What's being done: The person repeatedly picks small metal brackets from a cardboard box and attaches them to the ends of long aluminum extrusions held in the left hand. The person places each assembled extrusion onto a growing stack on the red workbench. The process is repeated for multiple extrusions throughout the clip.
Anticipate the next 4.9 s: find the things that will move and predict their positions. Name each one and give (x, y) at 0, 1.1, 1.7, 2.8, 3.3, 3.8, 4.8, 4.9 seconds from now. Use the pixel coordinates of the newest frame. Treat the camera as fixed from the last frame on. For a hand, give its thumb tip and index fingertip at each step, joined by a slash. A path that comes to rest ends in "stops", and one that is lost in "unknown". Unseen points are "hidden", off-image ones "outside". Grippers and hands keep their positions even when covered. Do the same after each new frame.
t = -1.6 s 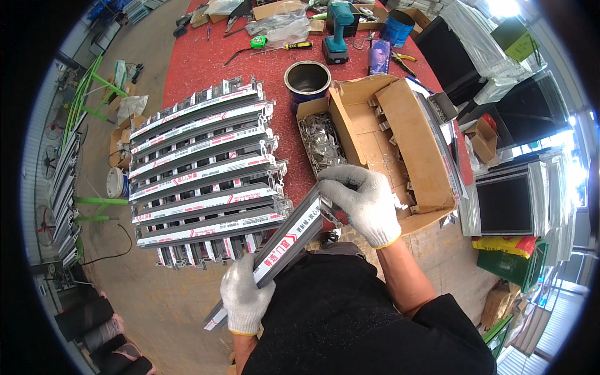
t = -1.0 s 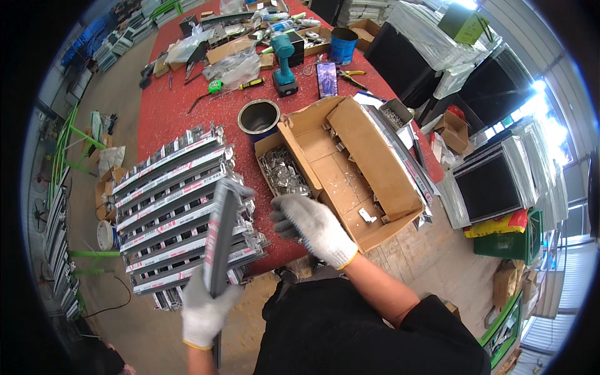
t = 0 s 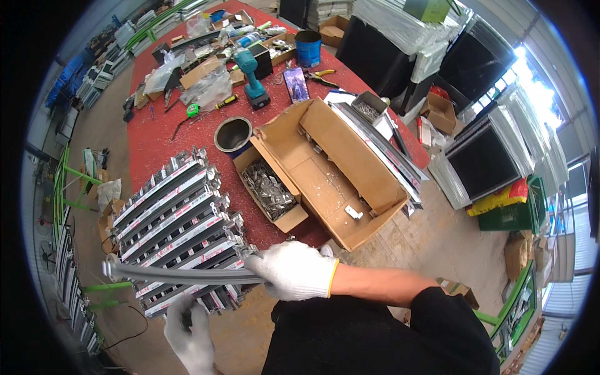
gray aluminum extrusion: (192, 276) (275, 307) (271, 300) (264, 294) (265, 292) (267, 286) (261, 287) (258, 287)
silver corner bracket: hidden hidden (306, 138) (304, 160) (287, 193) (277, 211) hidden hidden
left hand: (198, 305)/(188, 297) (277, 319)/(267, 309) (270, 316)/(264, 306) (266, 315)/(261, 313) (266, 311)/(261, 310) (269, 311)/(260, 306) (265, 304)/(257, 300) (262, 303)/(255, 299)
right hand: (271, 284)/(258, 267) (287, 212)/(280, 198) (303, 149)/(307, 142) (304, 160)/(308, 161) (288, 190)/(288, 185) (281, 211)/(280, 197) (267, 219)/(264, 212) (272, 216)/(267, 207)

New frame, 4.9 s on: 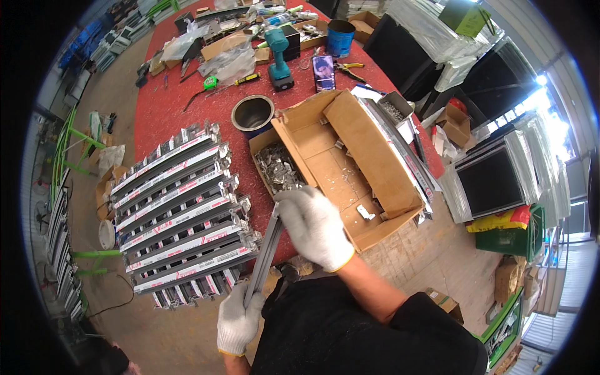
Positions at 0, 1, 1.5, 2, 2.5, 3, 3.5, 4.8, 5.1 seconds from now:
gray aluminum extrusion: (258, 277) (236, 282) (232, 281) (237, 280) (240, 277) (251, 279) (256, 291) (251, 296) (251, 295)
silver corner bracket: hidden (231, 221) (228, 217) (236, 216) (244, 216) (267, 213) (262, 228) (250, 234) (249, 230)
small metal clip: hidden hidden hidden hidden (275, 195) (294, 183) (274, 208) (262, 218) (261, 218)
left hand: (261, 294)/(252, 288) (240, 303)/(239, 301) (236, 300)/(233, 297) (241, 299)/(238, 296) (243, 299)/(240, 294) (252, 300)/(247, 293) (257, 310)/(260, 310) (252, 311)/(256, 309) (253, 311)/(256, 307)
right hand: (287, 206)/(282, 196) (286, 169)/(287, 169) (282, 172)/(287, 170) (280, 172)/(281, 170) (283, 194)/(281, 189) (297, 190)/(294, 177) (285, 202)/(277, 195) (272, 216)/(263, 210) (282, 219)/(260, 209)

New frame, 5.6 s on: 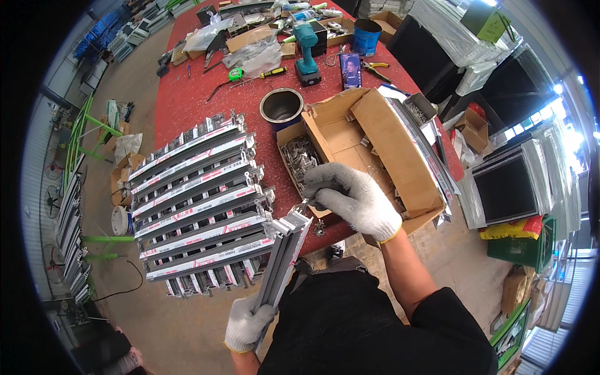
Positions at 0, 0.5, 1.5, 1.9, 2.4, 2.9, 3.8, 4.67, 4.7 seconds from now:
silver corner bracket: (278, 226) (309, 239) (275, 231) (264, 227) (272, 228) (275, 227) (284, 236) (295, 245) (295, 245)
small metal clip: (300, 207) (316, 222) (287, 216) (275, 213) (283, 215) (290, 213) (299, 222) (309, 227) (309, 227)
left hand: (272, 306)/(273, 301) (273, 310)/(270, 304) (264, 310)/(267, 310) (260, 305)/(266, 308) (263, 305)/(270, 305) (266, 306)/(275, 305) (269, 313)/(277, 311) (275, 317)/(277, 314) (275, 317)/(277, 314)
right hand: (321, 195)/(307, 178) (315, 210)/(312, 213) (331, 232)/(329, 228) (324, 228)/(327, 227) (329, 226)/(331, 223) (323, 232)/(320, 230) (316, 208)/(310, 207) (324, 209)/(316, 210) (323, 210)/(316, 210)

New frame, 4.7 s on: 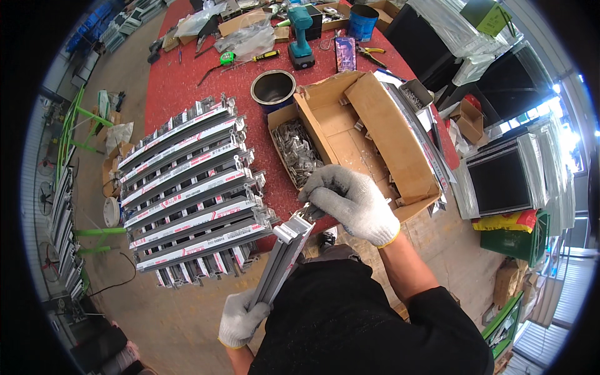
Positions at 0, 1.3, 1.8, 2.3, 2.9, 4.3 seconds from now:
gray aluminum extrusion: (268, 283) (272, 286) (270, 281) (259, 263) (169, 223) (182, 184)
silver corner bracket: (286, 232) (298, 240) (293, 220) (283, 181) hidden hidden
small metal clip: (301, 213) (309, 216) (291, 199) (270, 180) hidden hidden
left hand: (266, 307)/(269, 303) (269, 309)/(268, 299) (268, 302)/(270, 299) (264, 289)/(251, 276) (172, 244)/(164, 241) (179, 171)/(171, 180)
right hand: (315, 194)/(307, 194) (317, 197)/(304, 204) (307, 217)/(294, 207) (262, 225)/(267, 228) (244, 230)/(248, 221) (287, 241)/(292, 228)

